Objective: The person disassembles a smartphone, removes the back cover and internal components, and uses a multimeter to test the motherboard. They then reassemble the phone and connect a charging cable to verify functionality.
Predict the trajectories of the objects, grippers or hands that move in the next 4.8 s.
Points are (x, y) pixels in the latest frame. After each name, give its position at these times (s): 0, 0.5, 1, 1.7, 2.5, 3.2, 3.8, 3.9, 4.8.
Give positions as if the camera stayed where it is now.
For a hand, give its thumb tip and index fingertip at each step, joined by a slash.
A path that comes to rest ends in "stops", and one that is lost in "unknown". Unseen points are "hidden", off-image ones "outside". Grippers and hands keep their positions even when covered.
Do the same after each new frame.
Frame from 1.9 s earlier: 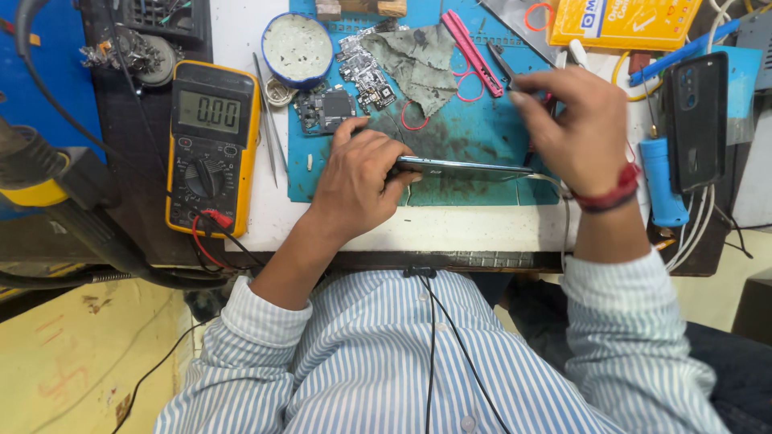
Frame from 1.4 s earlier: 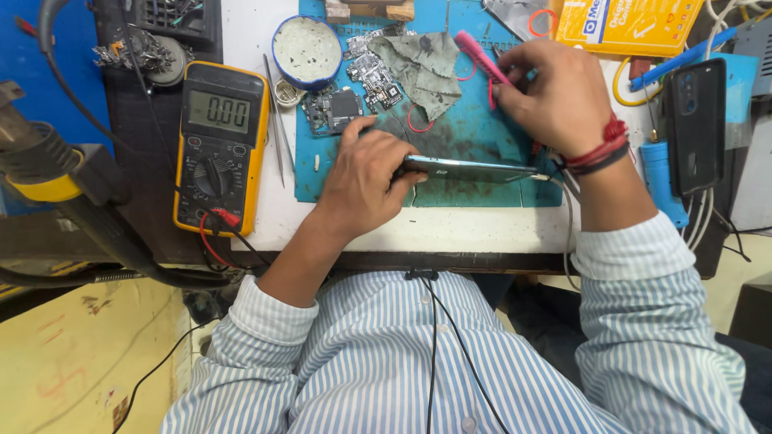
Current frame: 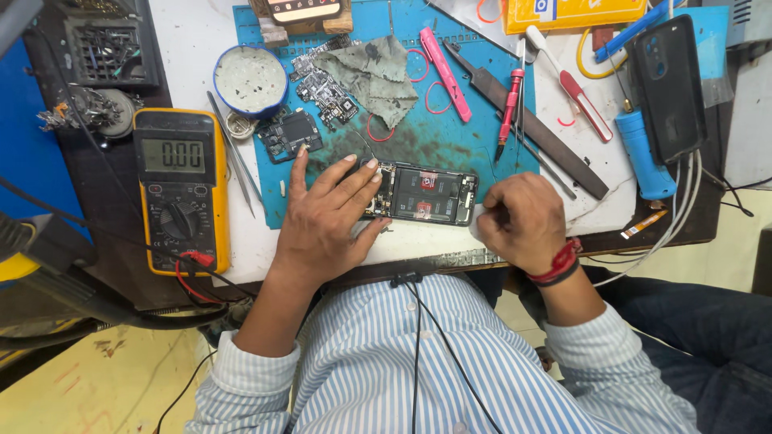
opened smartphone: (419, 193) (413, 194) (413, 194) (407, 192) (407, 192) (401, 195) (396, 194) stops
blue utility knife: hidden hidden hidden (405, 172) (403, 173) (391, 175) (387, 175) (387, 175) (411, 178)
white charging cable: (603, 281) (489, 212) stops
left hand: (386, 222)/(377, 180) (385, 224)/(376, 168) (385, 222)/(368, 156) (384, 222)/(372, 168) (385, 222)/(372, 169) (384, 223)/(373, 170) (385, 224)/(371, 172) (385, 224)/(371, 171) (384, 224)/(352, 147)

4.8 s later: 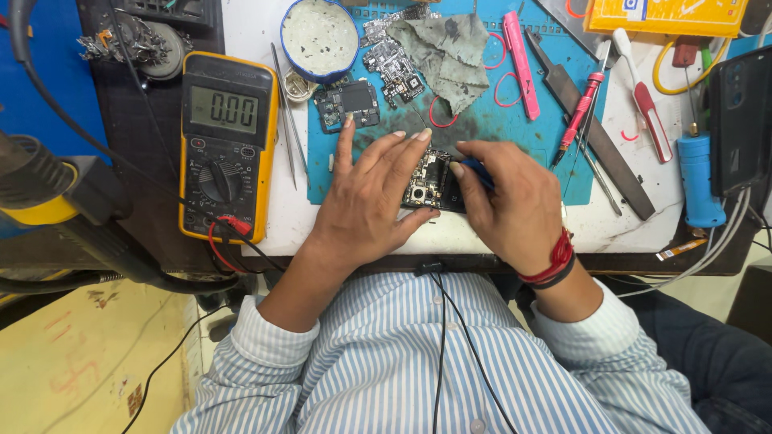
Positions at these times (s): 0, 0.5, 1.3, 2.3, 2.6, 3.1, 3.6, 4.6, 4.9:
opened smartphone: (454, 187) (436, 191) (438, 189) (437, 191) (453, 186) (469, 163) stops
blue utility knife: (478, 172) (456, 163) (459, 158) (455, 153) (475, 147) (437, 174) (433, 170) stops
left hand: (433, 215)/(422, 130) (434, 219)/(398, 116) (434, 219)/(396, 114) (432, 218)/(395, 114) (435, 219)/(396, 114) (444, 222)/(408, 126) stops
right hand: (454, 171)/(461, 150) (429, 165)/(431, 151) (432, 166)/(436, 154) (421, 159)/(434, 150) (455, 155)/(461, 111) (445, 187)/(446, 165) (441, 189)/(436, 164) stops

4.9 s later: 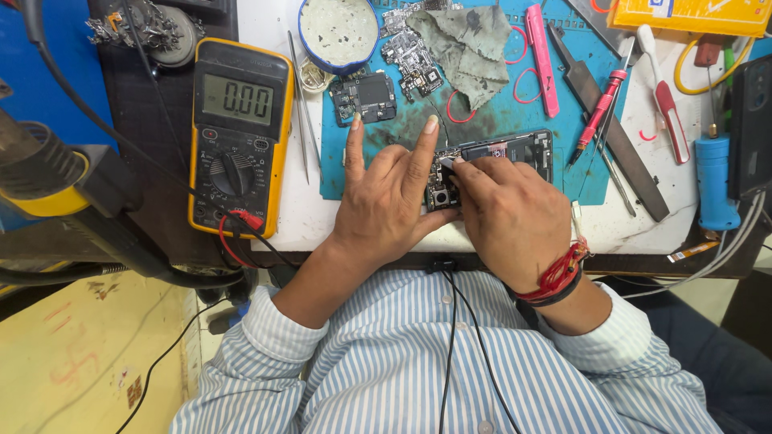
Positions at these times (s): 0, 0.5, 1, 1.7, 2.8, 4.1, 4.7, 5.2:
opened smartphone: (487, 159) (488, 160) (485, 161) (490, 160) (445, 189) (485, 175) (492, 176) (456, 178)
blue utility knife: (450, 166) (450, 168) (449, 167) (468, 172) (458, 166) (530, 94) (535, 186) (527, 223)
left hand: (463, 216)/(426, 121) (462, 215)/(426, 122) (463, 214)/(425, 121) (462, 217)/(423, 121) (457, 223)/(407, 116) (457, 224)/(419, 117) (458, 217)/(425, 122) (413, 173)/(457, 124)
right hand: (459, 188)/(456, 164) (459, 191)/(453, 165) (460, 192)/(454, 165) (455, 179)/(457, 155) (446, 175)/(439, 155) (488, 95)/(499, 84) (497, 210)/(512, 156) (465, 228)/(519, 180)

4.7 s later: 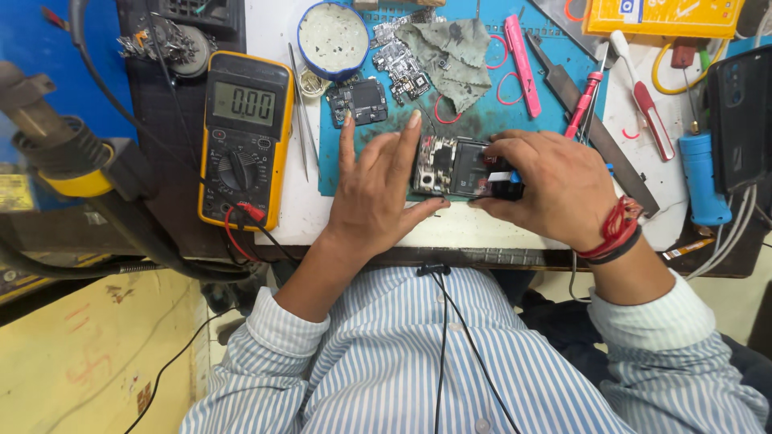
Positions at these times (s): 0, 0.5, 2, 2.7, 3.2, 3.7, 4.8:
opened smartphone: (475, 169) (440, 169) (448, 229) (455, 237) (462, 242) stops
blue utility knife: (516, 177) (507, 209) (523, 251) (519, 237) (523, 230) (519, 231) (530, 236)
left hand: (447, 211)/(408, 118) (399, 163)/(442, 123) (449, 207)/(473, 211) (443, 214)/(475, 236) (438, 214)/(481, 253) (444, 223)/(478, 258) (430, 216)/(476, 245)
right hand: (482, 202)/(493, 150) (450, 215)/(497, 169) (488, 245)/(494, 222) (488, 235)/(490, 215) (486, 237)/(494, 218) (487, 245)/(495, 222) (487, 234)/(497, 215)

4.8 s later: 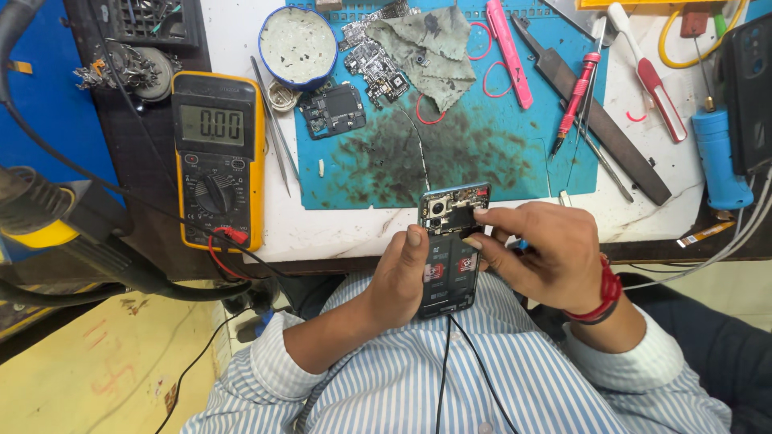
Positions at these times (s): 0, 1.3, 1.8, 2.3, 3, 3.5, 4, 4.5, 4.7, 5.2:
opened smartphone: (451, 251) (436, 249) (436, 259) (433, 269) (443, 264) (444, 270) stops
blue utility knife: (522, 245) (546, 207) (610, 238) (603, 261) (602, 260) (601, 274) (600, 307) (594, 313) (589, 321) (577, 326)
left hand: (414, 229)/(469, 252) (444, 225)/(467, 221) (441, 238)/(463, 228) (436, 249)/(460, 234) (447, 245)/(473, 236) (463, 260)/(482, 247) (465, 266)/(484, 261) (465, 266)/(481, 264) (464, 264)/(481, 261) (464, 259)/(480, 257)
right hand: (477, 243)/(485, 224) (553, 209)/(559, 162) (565, 211)/(577, 173) (537, 239)/(538, 218) (536, 237)/(544, 223) (533, 260)/(543, 241) (520, 292)/(524, 269) (506, 288)/(513, 269) (505, 286)/(511, 272) (501, 277)/(504, 276)

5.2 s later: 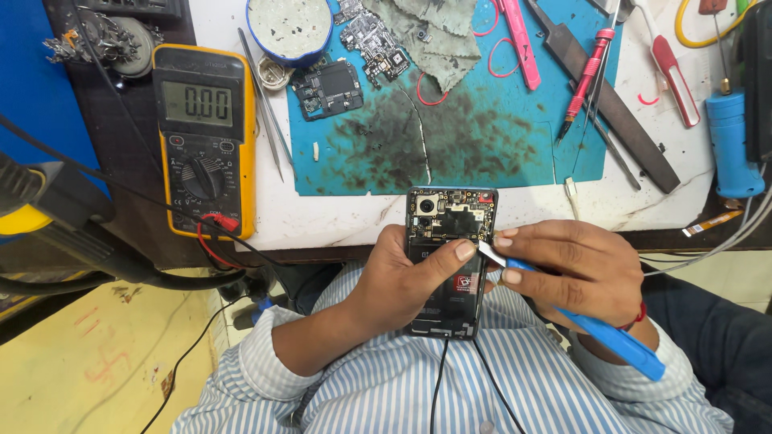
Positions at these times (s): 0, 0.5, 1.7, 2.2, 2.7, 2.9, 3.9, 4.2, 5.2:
opened smartphone: (448, 263) (452, 267) (481, 274) (483, 275) (465, 261) (460, 254) (459, 241) stops
blue utility knife: (585, 319) (573, 329) (537, 110) (441, 131) (588, 56) (551, 164) (526, 181) (521, 181) (522, 159)
left hand: (466, 248)/(483, 246) (465, 251)/(482, 247) (489, 289)/(496, 271) (484, 283)/(500, 272) (467, 261)/(494, 240) (463, 252)/(487, 228) (461, 250)/(480, 225) (460, 252)/(478, 233) (457, 245)/(473, 221)
right hand: (504, 267)/(509, 266) (509, 292)/(507, 279) (500, 213)/(486, 197) (469, 218)/(480, 205) (544, 135)/(517, 131) (542, 183)/(531, 175) (467, 237)/(523, 172) (461, 234)/(515, 178) (466, 223)/(501, 160)

